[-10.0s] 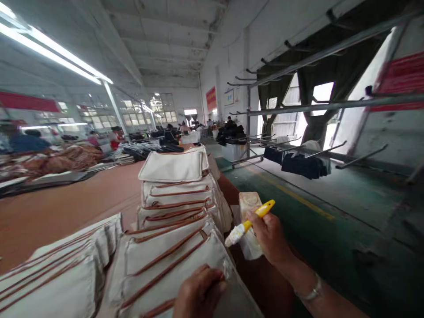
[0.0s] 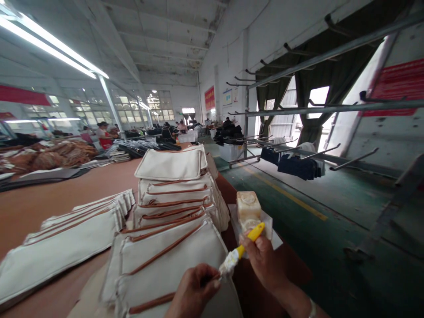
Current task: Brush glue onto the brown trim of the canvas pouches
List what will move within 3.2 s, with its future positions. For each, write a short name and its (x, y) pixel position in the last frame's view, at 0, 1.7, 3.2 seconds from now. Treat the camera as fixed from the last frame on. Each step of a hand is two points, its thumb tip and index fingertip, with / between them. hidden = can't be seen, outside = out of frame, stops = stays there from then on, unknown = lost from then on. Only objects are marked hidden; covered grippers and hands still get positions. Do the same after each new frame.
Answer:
yellow-handled glue brush: (241, 249) (352, 231) (237, 246)
canvas pouch with brown trim: (182, 304) (196, 288) (184, 305)
left hand: (221, 283)/(219, 286) (205, 299)/outside (220, 282)/(221, 292)
right hand: (246, 232)/(247, 241) (352, 221)/(352, 233) (241, 231)/(240, 237)

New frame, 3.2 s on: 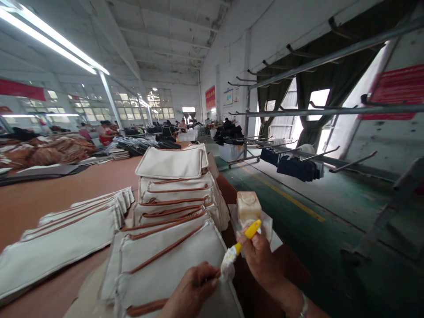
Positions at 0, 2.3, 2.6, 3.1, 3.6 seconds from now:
yellow-handled glue brush: (239, 246) (287, 258) (274, 221) (264, 228) (273, 231)
canvas pouch with brown trim: (185, 304) (184, 262) (194, 260) (201, 271) (201, 281)
left hand: (221, 282)/(223, 291) (199, 230)/(196, 233) (202, 237)/(201, 242) (212, 251)/(210, 263) (210, 260)/(210, 266)
right hand: (244, 231)/(242, 237) (289, 245)/(291, 263) (272, 219)/(269, 222) (262, 228)/(258, 230) (270, 229)/(267, 231)

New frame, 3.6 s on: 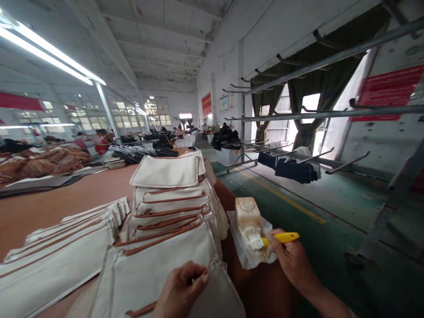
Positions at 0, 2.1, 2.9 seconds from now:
yellow-handled glue brush: (272, 239) (319, 234) (228, 246)
canvas pouch with brown trim: (199, 300) (168, 308) (150, 316)
left hand: (208, 275)/(208, 282) (174, 222)/(176, 267) (175, 271)/(171, 270)
right hand: (269, 238)/(266, 240) (323, 220)/(323, 230) (230, 234)/(230, 243)

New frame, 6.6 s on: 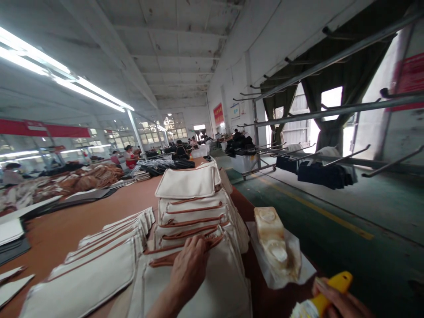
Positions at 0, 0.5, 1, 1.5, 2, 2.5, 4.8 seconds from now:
yellow-handled glue brush: hidden (298, 280) (285, 262) (253, 251) (265, 247) (265, 292) (269, 271)
canvas pouch with brown trim: (195, 284) (194, 283) (194, 289) (180, 315) outside outside (208, 307)
left hand: (204, 253)/(207, 252) (216, 247)/(217, 242) (217, 261)/(219, 264) (228, 296)/(235, 303) (235, 301)/(236, 313) outside (207, 270)/(206, 274)

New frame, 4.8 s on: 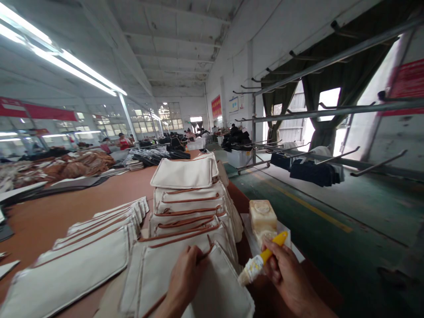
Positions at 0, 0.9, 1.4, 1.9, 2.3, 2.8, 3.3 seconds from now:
yellow-handled glue brush: (264, 257) (265, 263) (242, 257) (250, 244) (250, 239) (261, 238) (264, 286)
canvas pouch with brown trim: (202, 290) (205, 297) (211, 315) (212, 317) outside outside outside
left hand: (202, 257)/(201, 260) (205, 258)/(205, 260) (229, 283)/(233, 286) (232, 292)/(230, 301) (232, 298)/(234, 298) (231, 302)/(228, 307) (232, 310)/outside
right hand: (267, 239)/(267, 252) (267, 242)/(269, 257) (237, 236)/(242, 247) (246, 225)/(250, 238) (248, 224)/(252, 234) (258, 224)/(259, 235) (259, 277)/(263, 294)

